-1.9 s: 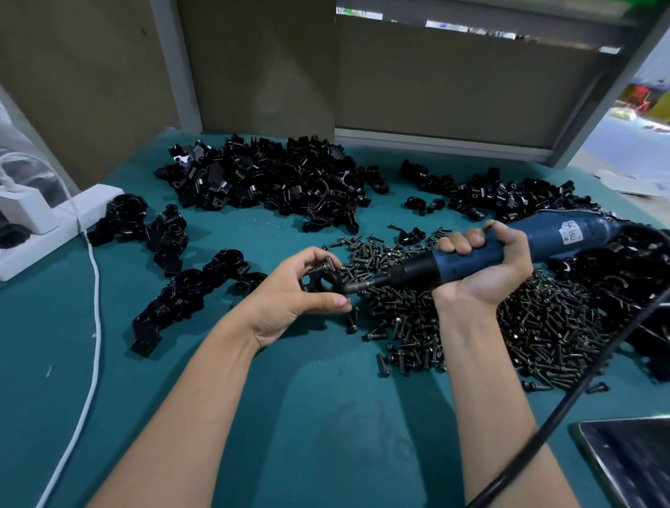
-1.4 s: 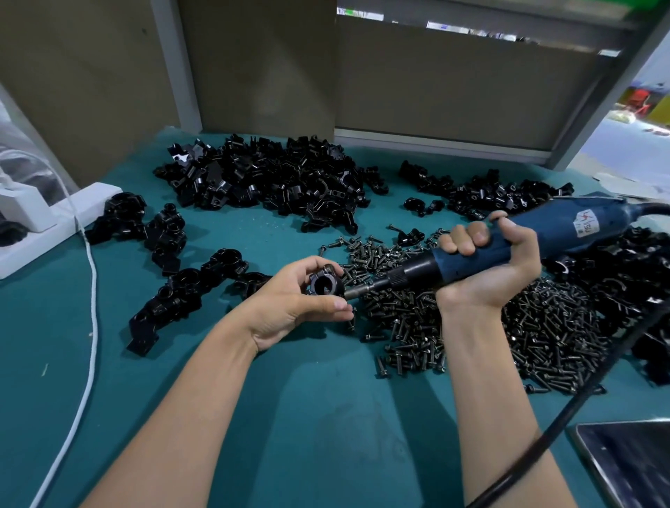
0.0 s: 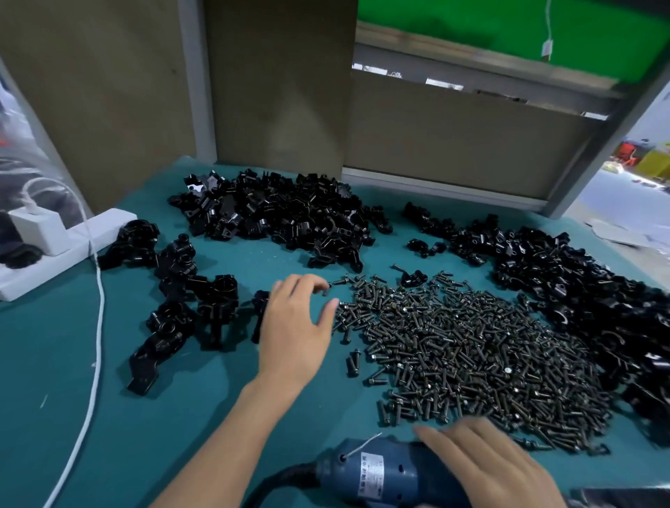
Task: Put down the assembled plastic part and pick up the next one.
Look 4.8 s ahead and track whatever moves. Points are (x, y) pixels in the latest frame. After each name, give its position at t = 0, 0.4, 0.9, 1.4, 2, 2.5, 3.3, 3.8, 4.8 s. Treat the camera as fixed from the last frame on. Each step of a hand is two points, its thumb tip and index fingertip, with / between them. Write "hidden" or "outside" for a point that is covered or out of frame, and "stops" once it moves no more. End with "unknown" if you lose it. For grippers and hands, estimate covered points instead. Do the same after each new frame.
black plastic clamp bracket: hidden (361, 253) (325, 276) (329, 278) (339, 278) (343, 277) (352, 283) (362, 297) (347, 306)
black plastic clamp cap: hidden hidden hidden hidden (459, 245) (457, 246) (419, 241) (415, 282) (363, 287)
left hand: (335, 297)/(327, 286) (327, 302)/(328, 290) (329, 272)/(334, 257) (333, 276)/(326, 260) (355, 281)/(339, 266) (359, 278)/(343, 265) (363, 288)/(353, 278) (367, 297)/(360, 287) (354, 302)/(346, 290)
right hand: (403, 469)/(411, 444) (350, 255)/(370, 252) (329, 286)/(324, 289) (438, 259)/(431, 253) (444, 253)/(469, 240) (443, 253)/(447, 251) (429, 227)/(405, 229) (407, 252)/(402, 271) (363, 301)/(365, 278)

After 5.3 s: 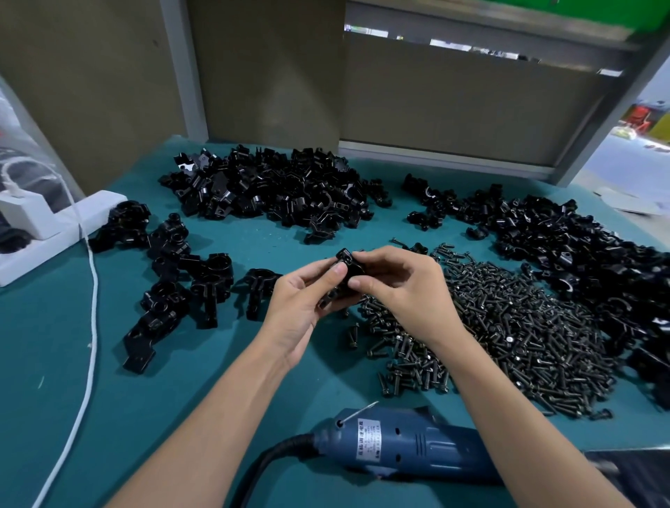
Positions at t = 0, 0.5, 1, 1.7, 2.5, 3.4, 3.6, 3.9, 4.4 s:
black plastic clamp bracket: (339, 281) (336, 277) (320, 269) (320, 271) (309, 263) (306, 262) (311, 263) (315, 267) (306, 261)
black plastic clamp cap: (351, 264) (344, 263) (329, 261) (328, 265) (320, 257) (316, 256) (321, 257) (326, 261) (315, 256)
dark metal screw: hidden hidden hidden (356, 239) (338, 256) (334, 254) (337, 255) (340, 257) (352, 237)
left hand: (344, 269)/(356, 262) (335, 264)/(344, 261) (315, 256)/(325, 254) (315, 259)/(324, 262) (309, 252)/(310, 251) (301, 248)/(309, 249) (307, 251)/(314, 252) (312, 253)/(319, 254) (299, 248)/(308, 245)
right hand: (350, 282)/(351, 256) (358, 264)/(355, 247) (408, 247)/(394, 248) (352, 245)/(356, 238) (344, 243)/(333, 239) (347, 247)/(332, 247) (346, 250)/(333, 248) (344, 248)/(335, 256) (359, 230)/(351, 235)

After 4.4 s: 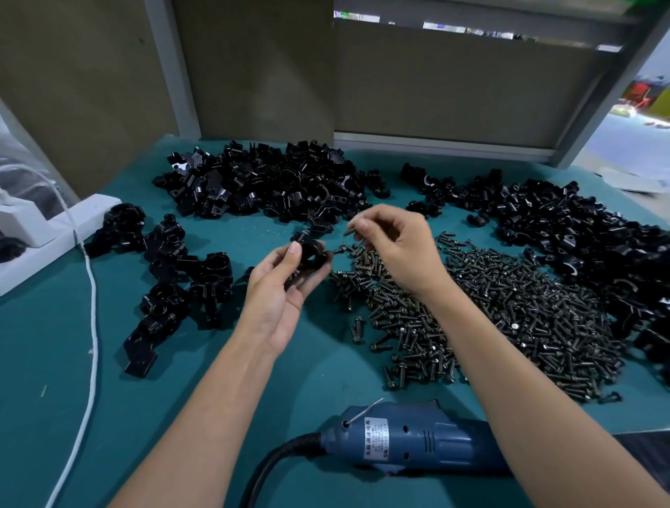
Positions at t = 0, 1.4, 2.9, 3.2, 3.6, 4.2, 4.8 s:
dark metal screw: (351, 230) (330, 252) (318, 252) (319, 253) (318, 252) (325, 255) hidden
dark metal screw: hidden hidden (367, 264) (363, 266) (365, 264) (377, 227) (336, 245)
right hand: (357, 223)/(349, 228) (334, 253)/(337, 246) (370, 258)/(362, 257) (369, 262)/(356, 262) (376, 266)/(355, 261) (375, 223)/(364, 216) (333, 245)/(331, 233)

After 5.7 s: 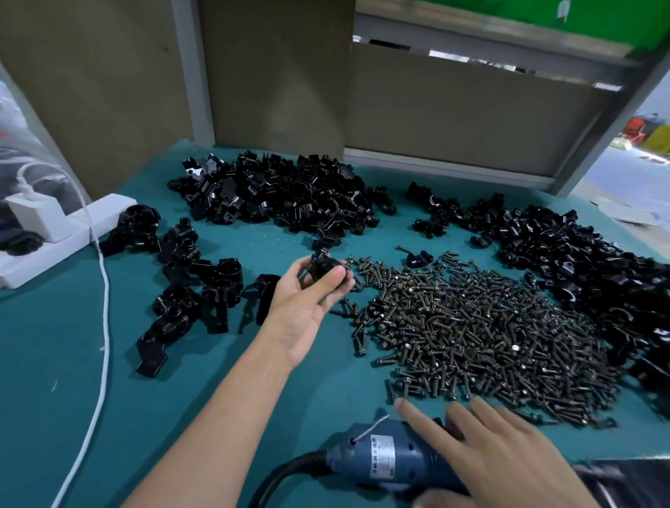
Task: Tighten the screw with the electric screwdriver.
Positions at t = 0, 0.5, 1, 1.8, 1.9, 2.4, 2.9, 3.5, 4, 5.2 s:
blue electric screwdriver: (440, 461) (493, 361) (543, 269) (484, 265) (486, 264) (485, 267) (487, 270) (485, 270) (483, 272) (493, 265)
black plastic clamp bracket: (320, 269) (319, 273) (325, 281) (326, 295) (327, 296) stops
black plastic clamp cap: (330, 264) (331, 269) (337, 278) (339, 295) (341, 296) (343, 302) (344, 301) stops
left hand: (340, 272)/(333, 261) (347, 286)/(334, 255) (351, 297)/(343, 264) (347, 317)/(350, 280) (347, 319)/(350, 281) (349, 322)/(356, 285) (351, 320)/(358, 285) (354, 320)/(359, 286) stops

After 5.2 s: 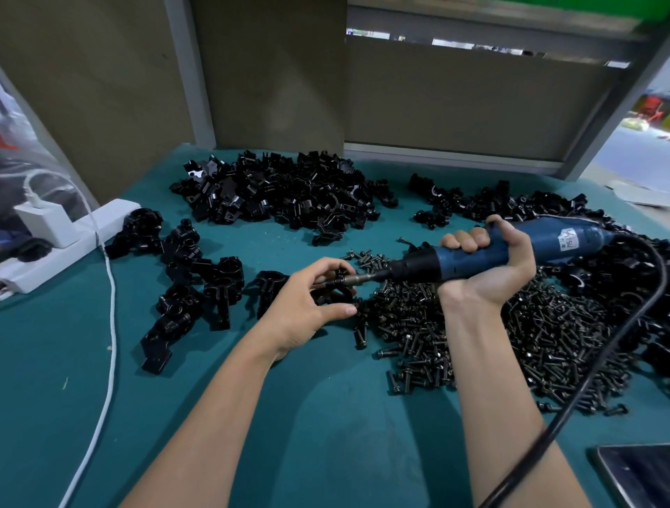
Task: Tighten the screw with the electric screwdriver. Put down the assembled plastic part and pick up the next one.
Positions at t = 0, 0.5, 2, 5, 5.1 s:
blue electric screwdriver: (494, 252) (503, 255) (498, 258) (413, 419) (413, 419)
black plastic clamp bracket: (331, 290) (323, 283) (325, 284) (267, 296) (267, 296)
left hand: (356, 311)/(358, 276) (347, 305)/(346, 266) (347, 308)/(348, 265) (348, 280)/(347, 279) (338, 278)/(340, 280)
right hand: (493, 224)/(489, 222) (498, 229)/(493, 229) (494, 231)/(491, 237) (370, 352)/(377, 334) (364, 283)/(366, 264)

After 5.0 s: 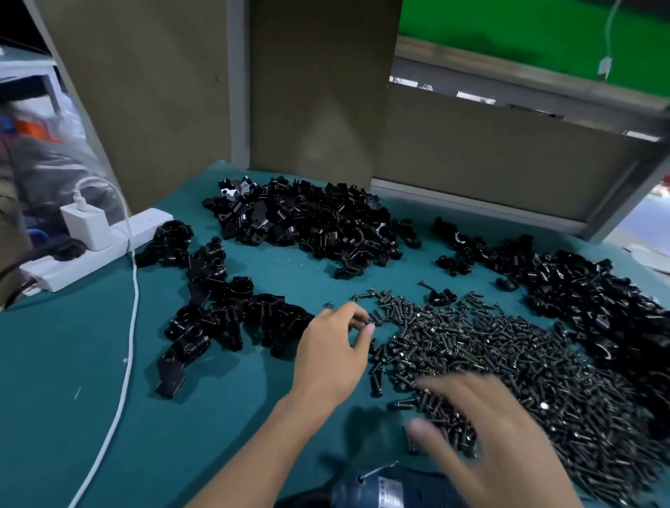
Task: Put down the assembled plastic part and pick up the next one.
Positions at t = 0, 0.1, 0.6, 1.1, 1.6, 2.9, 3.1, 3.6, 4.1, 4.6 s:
black plastic clamp bracket: (349, 271) (349, 271) (349, 264) (348, 284) (365, 307) (368, 315) (369, 315) (359, 309) (366, 314) (367, 316)
black plastic clamp cap: hidden hidden hidden hidden (453, 261) (375, 296) (377, 296) (368, 298) (375, 307) (376, 309)
left hand: (370, 321)/(369, 320) (360, 318)/(363, 320) (341, 297)/(348, 301) (348, 285)/(363, 277) (360, 306)/(371, 295) (370, 307)/(381, 297) (371, 303)/(381, 299) (358, 297)/(365, 293) (363, 303)/(372, 302) (366, 304)/(375, 304)
right hand: (397, 410)/(400, 386) (390, 330)/(392, 309) (353, 257)/(359, 261) (353, 284)/(350, 299) (450, 262)/(463, 265) (379, 307)/(387, 306) (378, 309)/(394, 306) (401, 297)/(391, 288) (482, 301)/(471, 300) (465, 314)/(463, 310)

